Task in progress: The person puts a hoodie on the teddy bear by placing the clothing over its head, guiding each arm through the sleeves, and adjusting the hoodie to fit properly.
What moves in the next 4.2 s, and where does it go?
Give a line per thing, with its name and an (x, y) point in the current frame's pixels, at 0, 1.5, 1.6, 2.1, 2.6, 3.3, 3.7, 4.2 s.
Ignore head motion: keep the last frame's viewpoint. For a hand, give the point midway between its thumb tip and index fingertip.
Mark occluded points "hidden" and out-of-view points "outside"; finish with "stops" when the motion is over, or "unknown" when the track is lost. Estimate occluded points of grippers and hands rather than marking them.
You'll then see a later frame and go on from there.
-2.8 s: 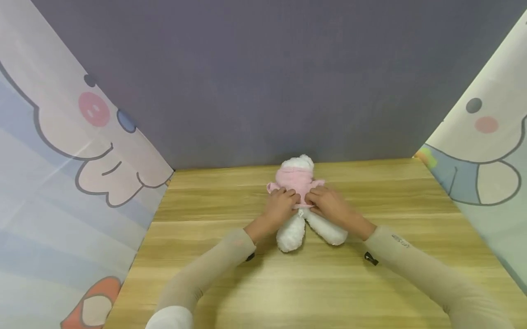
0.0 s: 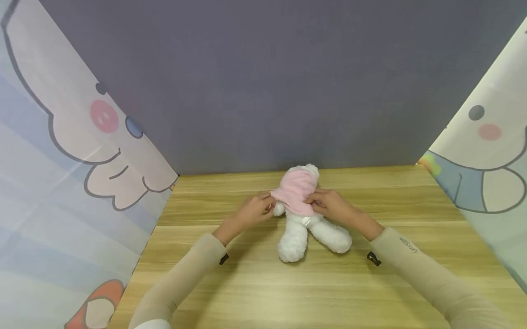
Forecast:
small pink hoodie: (296, 192) (303, 183) (304, 183) (304, 179) (303, 174) (293, 186) (293, 189) (294, 195)
left hand: (273, 210) (293, 189) (294, 188) (296, 185) (298, 185) (281, 208) (290, 170) (300, 171)
right hand: (310, 206) (314, 198) (315, 198) (310, 197) (302, 194) (309, 194) (306, 201) (311, 214)

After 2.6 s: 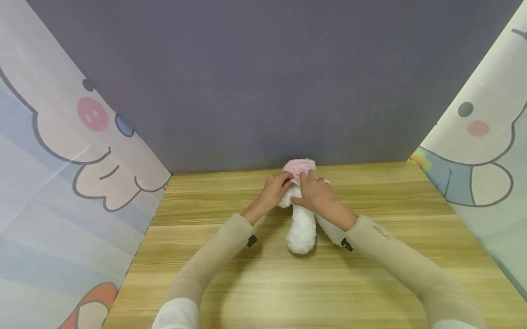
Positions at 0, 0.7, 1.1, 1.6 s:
small pink hoodie: (299, 172) (289, 183) (289, 187) (290, 193)
left hand: (294, 183) (277, 206) (286, 167) (296, 168)
right hand: (298, 192) (305, 192) (302, 198) (308, 211)

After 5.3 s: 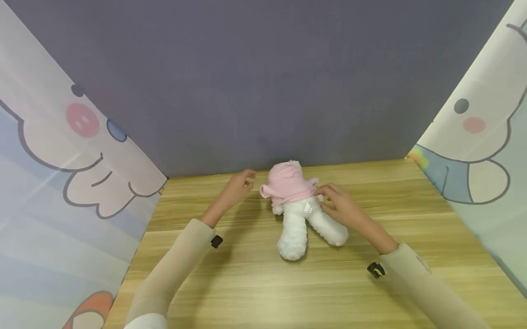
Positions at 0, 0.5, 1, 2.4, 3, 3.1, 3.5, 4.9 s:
white teddy bear: (297, 207) (297, 207) (296, 207) (282, 213) (281, 208) (281, 208) (288, 209) (288, 209)

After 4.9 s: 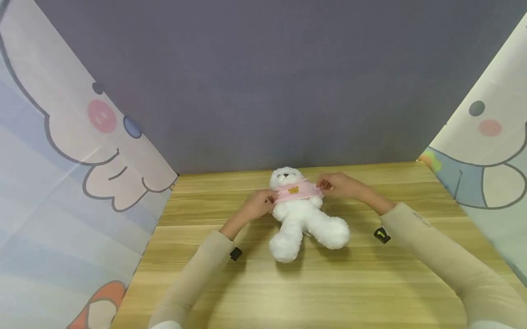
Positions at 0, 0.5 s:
right hand: (319, 193) (308, 194)

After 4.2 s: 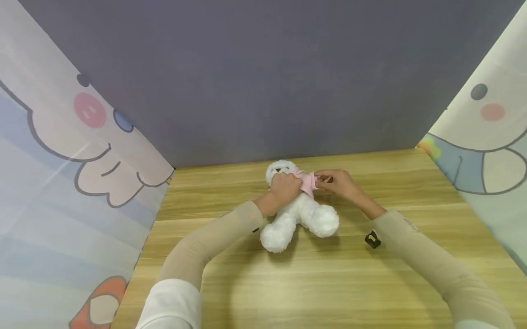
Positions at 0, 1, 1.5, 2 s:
small pink hoodie: (306, 183) (301, 186) (297, 198) hidden
left hand: (297, 188) (289, 198) (283, 208) unknown
right hand: (316, 180) (310, 189) (305, 208) unknown

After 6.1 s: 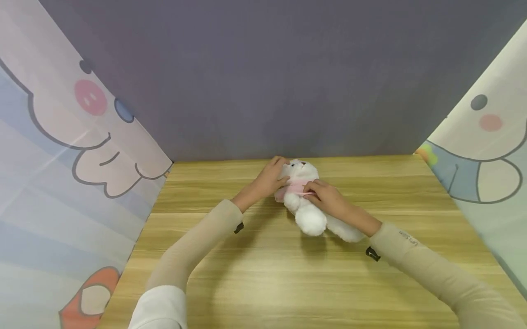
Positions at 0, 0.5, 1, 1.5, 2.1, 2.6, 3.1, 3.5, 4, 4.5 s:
white teddy bear: (306, 199) (309, 195) (309, 199) (315, 204) (312, 203) (312, 204) (309, 206) (309, 206) (304, 210) (301, 211)
small pink hoodie: (295, 187) (297, 182) (297, 185) (302, 185) (297, 188) (296, 188) (295, 195) (293, 194) (294, 199) (293, 201)
left hand: (290, 173) (293, 195) (287, 198) (296, 191) (288, 192) (288, 185) (278, 187) (278, 190) (273, 191) (265, 203)
right hand: (306, 198) (310, 190) (304, 196) (307, 194) (304, 191) (300, 196) (302, 210) (293, 207) (290, 217) (291, 217)

